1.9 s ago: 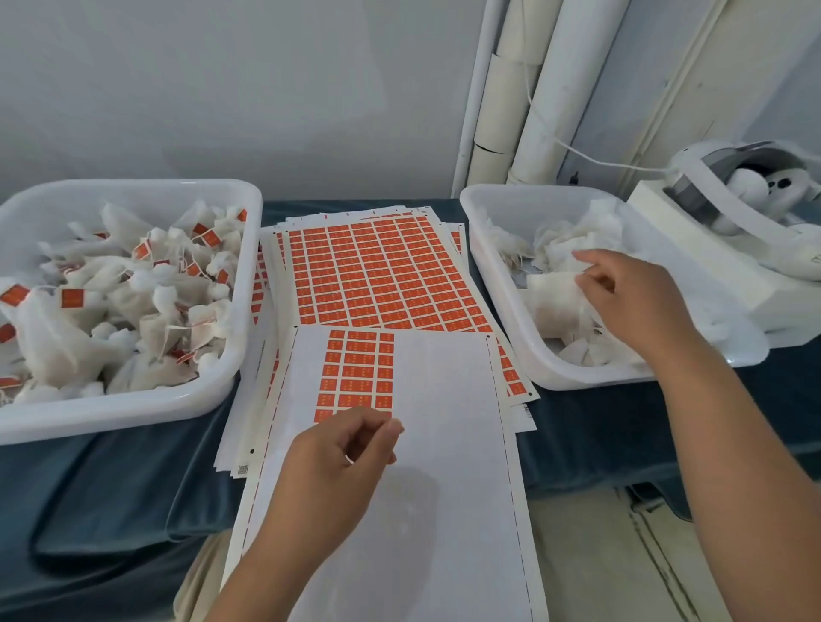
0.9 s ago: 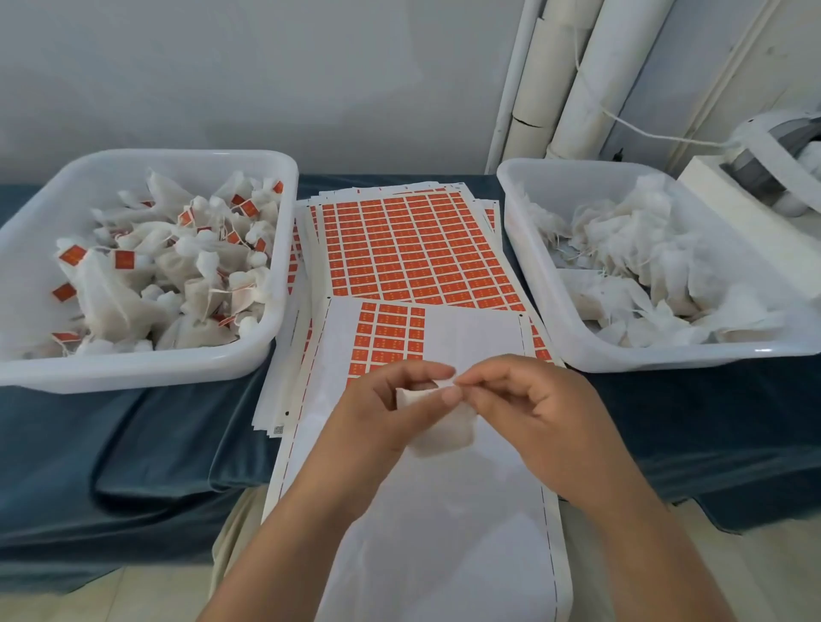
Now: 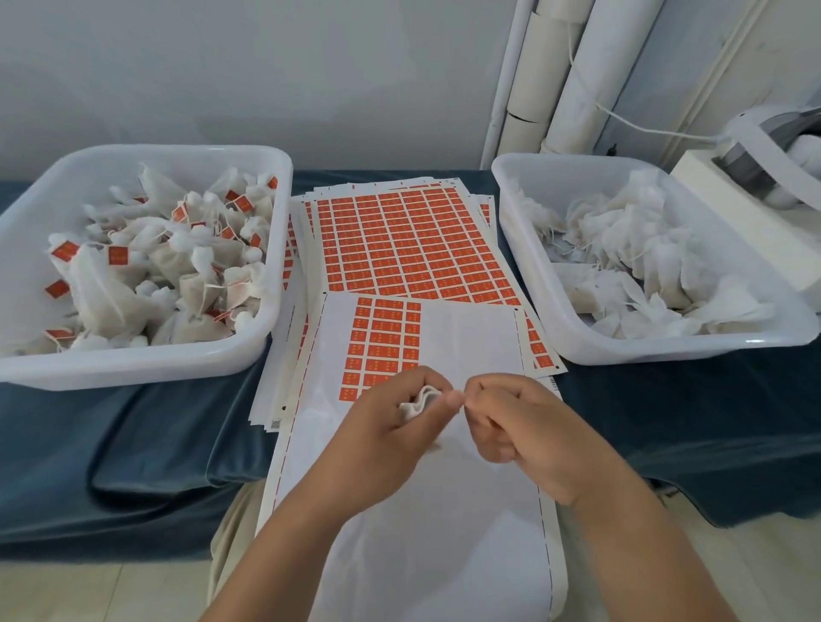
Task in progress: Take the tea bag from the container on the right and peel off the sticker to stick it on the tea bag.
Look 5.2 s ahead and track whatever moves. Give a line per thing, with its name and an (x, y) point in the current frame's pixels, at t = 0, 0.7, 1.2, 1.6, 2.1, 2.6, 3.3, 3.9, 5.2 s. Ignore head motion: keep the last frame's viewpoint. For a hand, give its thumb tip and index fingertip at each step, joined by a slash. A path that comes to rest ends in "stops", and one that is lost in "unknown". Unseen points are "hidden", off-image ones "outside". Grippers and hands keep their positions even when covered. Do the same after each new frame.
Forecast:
white tea bag: (422, 413) (429, 468) (462, 476) (453, 479) hidden hidden hidden (460, 462) (416, 457)
partly used sheet of orange stickers: (416, 451) (416, 451) (408, 451) (408, 449) (403, 439) (400, 444) (399, 435) stops
orange sticker: hidden hidden (361, 398) (361, 398) (368, 392) (376, 395) (381, 393) (427, 355) (441, 387)
left hand: (461, 390)/(455, 411) (453, 414)/(457, 456) (285, 375)/(273, 354) (327, 393)/(303, 381) (357, 398)/(356, 368) (357, 406)/(367, 383) (339, 378)/(355, 384) (322, 388)/(278, 335) (435, 376)/(457, 383)
right hand: (472, 405)/(491, 431) (506, 363)/(488, 387) (451, 358)/(450, 368) (430, 357)/(412, 371) (351, 409)/(368, 409) (375, 403)/(395, 423) (387, 390)/(418, 420) (451, 355)/(433, 362) (442, 343)/(387, 326)

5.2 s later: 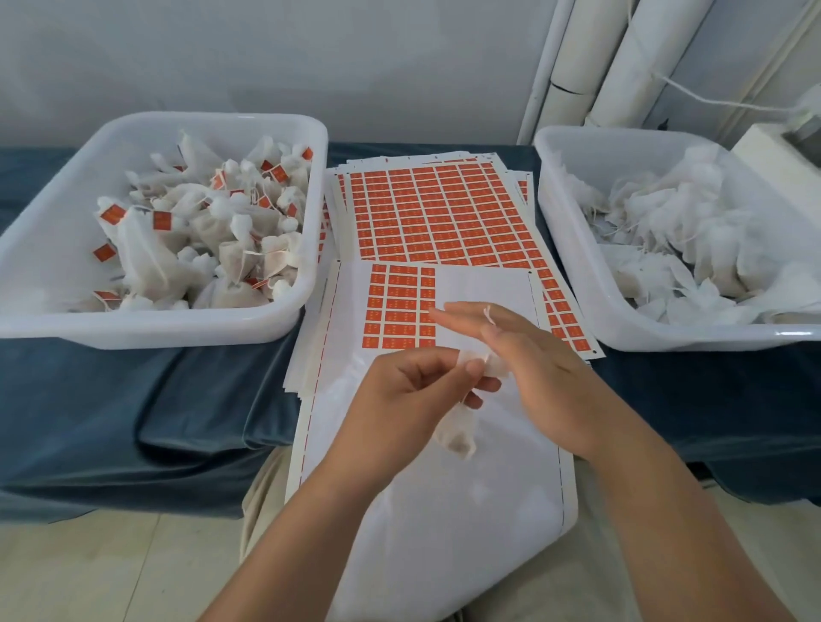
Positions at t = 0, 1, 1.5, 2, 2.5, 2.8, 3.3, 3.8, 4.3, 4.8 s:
white tea bag: (455, 430) (428, 438) (416, 452) (407, 459) (421, 444) (424, 440) (427, 437) (432, 444) (433, 473) (287, 338)
orange sticker: (480, 363) (472, 375) (463, 384) (460, 393) (451, 376) (446, 367) (451, 370) (461, 392) (470, 412) hidden
left hand: (475, 351)/(498, 359) (441, 347)/(473, 390) (459, 355)/(456, 389) (463, 369)/(453, 400) (458, 356)/(446, 380) (432, 335)/(453, 368) (439, 354)/(455, 360) (451, 366)/(460, 373) (462, 395)/(475, 412) (285, 178)/(291, 231)
right hand: (488, 316)/(428, 297) (489, 339)/(479, 369) (477, 343)/(466, 376) (472, 346)/(466, 379) (434, 364)/(428, 380) (448, 359)/(447, 388) (454, 366)/(445, 388) (471, 366)/(455, 397) (497, 325)/(458, 327) (502, 336)/(435, 366)

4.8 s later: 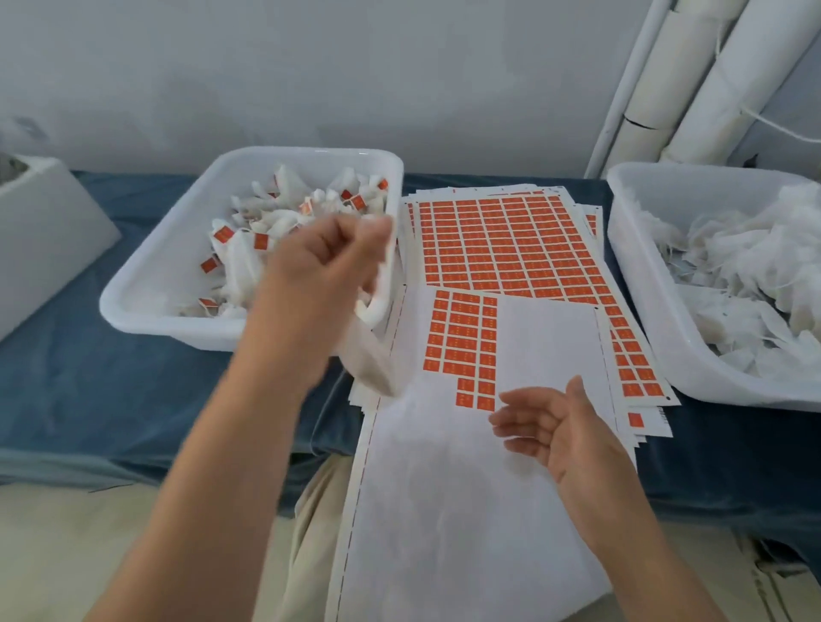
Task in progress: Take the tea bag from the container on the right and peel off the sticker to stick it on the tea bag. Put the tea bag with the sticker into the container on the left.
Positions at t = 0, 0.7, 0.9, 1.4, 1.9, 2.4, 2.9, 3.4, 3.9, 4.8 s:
white tea bag: (368, 355) (316, 309) (305, 299) (282, 279) stops
white tea bag: hidden hidden hidden hidden hidden (712, 315) (741, 254) (533, 452) (519, 441) (524, 459)
left hand: (384, 214)/(386, 261) (296, 175)/(283, 177) (393, 220)/(395, 231) (520, 362)/(519, 386) (504, 371)/(502, 397) (501, 381)/(502, 401) (528, 388)/(525, 403) (560, 397)/(567, 421) (503, 381)/(542, 399) (534, 402)/(544, 441)
right hand: (571, 371)/(498, 395) (580, 370)/(565, 365) (700, 277)/(685, 281) (661, 319)/(665, 284) (696, 338)/(702, 318) (682, 317)/(690, 299) (773, 226)/(770, 244) (532, 405)/(538, 418) (535, 424)/(533, 416) (601, 391)/(594, 432)

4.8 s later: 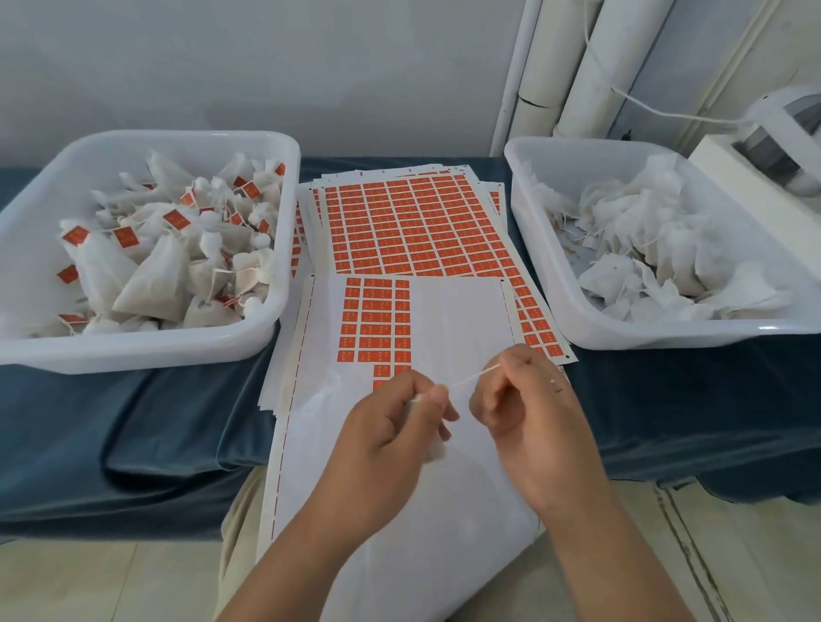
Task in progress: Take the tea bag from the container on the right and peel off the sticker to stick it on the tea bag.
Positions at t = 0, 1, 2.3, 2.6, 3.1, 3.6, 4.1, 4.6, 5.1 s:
white tea bag: (431, 439) (457, 460) hidden (464, 447) (460, 440) (446, 448) (442, 444) (427, 451) (419, 452)
orange sticker: hidden (353, 357) (370, 355) (389, 344) (434, 325) (395, 330) (404, 345) (445, 380) (444, 391)
left hand: (437, 381)/(450, 417) (304, 339)/(308, 337) (351, 371)/(367, 360) (337, 360)/(351, 347) (353, 369)/(311, 311) (382, 331)/(394, 331) (397, 345)/(412, 353) (431, 377)/(450, 389) (434, 386)/(451, 404)
right hand: (496, 361)/(493, 401) (416, 346)/(399, 361) (372, 365)/(382, 377) (400, 340)/(390, 352) (453, 322)/(446, 343) (443, 337)/(412, 328) (444, 340)/(428, 305) (442, 328)/(413, 337) (441, 330)/(419, 342)

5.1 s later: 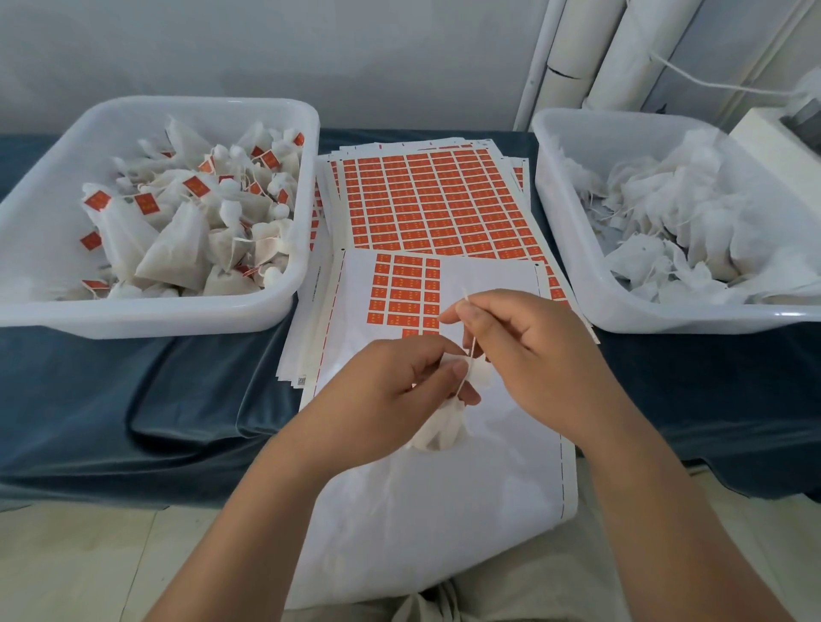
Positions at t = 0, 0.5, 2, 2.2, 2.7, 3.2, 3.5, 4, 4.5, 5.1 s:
white tea bag: (439, 426) (440, 430) (416, 425) (410, 420) (411, 410) (422, 410) (422, 409) (415, 400) (209, 252) (212, 241)
orange sticker: (464, 367) (465, 367) (453, 381) (452, 367) (436, 344) (438, 348) (437, 348) (430, 338) (198, 138) (222, 179)
left hand: (455, 361)/(472, 379) (469, 368)/(469, 396) (450, 362)/(454, 370) (446, 347)/(453, 357) (429, 335)/(445, 338) (425, 330)/(446, 340) (424, 327)/(446, 335) (414, 322)/(435, 343) (171, 105)/(210, 147) (235, 133)/(239, 147)
right hand: (465, 303)/(442, 316) (471, 304)/(456, 325) (469, 312)/(444, 322) (460, 297)/(445, 299) (438, 337)/(430, 374) (443, 338)/(433, 369) (438, 342)/(429, 361) (462, 334)/(437, 355) (457, 348)/(430, 383) (622, 222)/(613, 232)

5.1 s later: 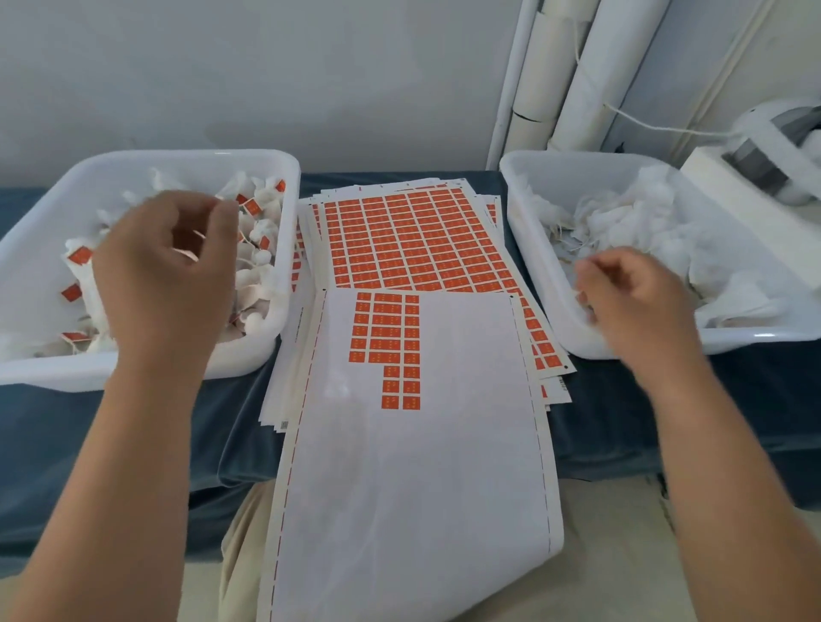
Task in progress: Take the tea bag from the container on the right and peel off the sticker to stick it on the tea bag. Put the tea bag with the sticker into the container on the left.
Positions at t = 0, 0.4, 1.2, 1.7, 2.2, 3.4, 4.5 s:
orange sticker: (203, 237) (217, 261) stops
white tea bag: hidden hidden (620, 301) (565, 388) (455, 387) (448, 459) (457, 447)
left hand: (215, 195)/(220, 205) (371, 316)/(377, 323) (398, 364)/(400, 372) (517, 383)/(505, 340) (473, 369)/(482, 374) (458, 413)/(469, 451) (346, 357)/(307, 342)
right hand: (583, 260)/(576, 269) (597, 324)/(586, 316) (609, 275)/(604, 277) (505, 376)/(474, 306) (486, 342)/(473, 349) (498, 375)/(502, 418) (449, 337)/(447, 359)

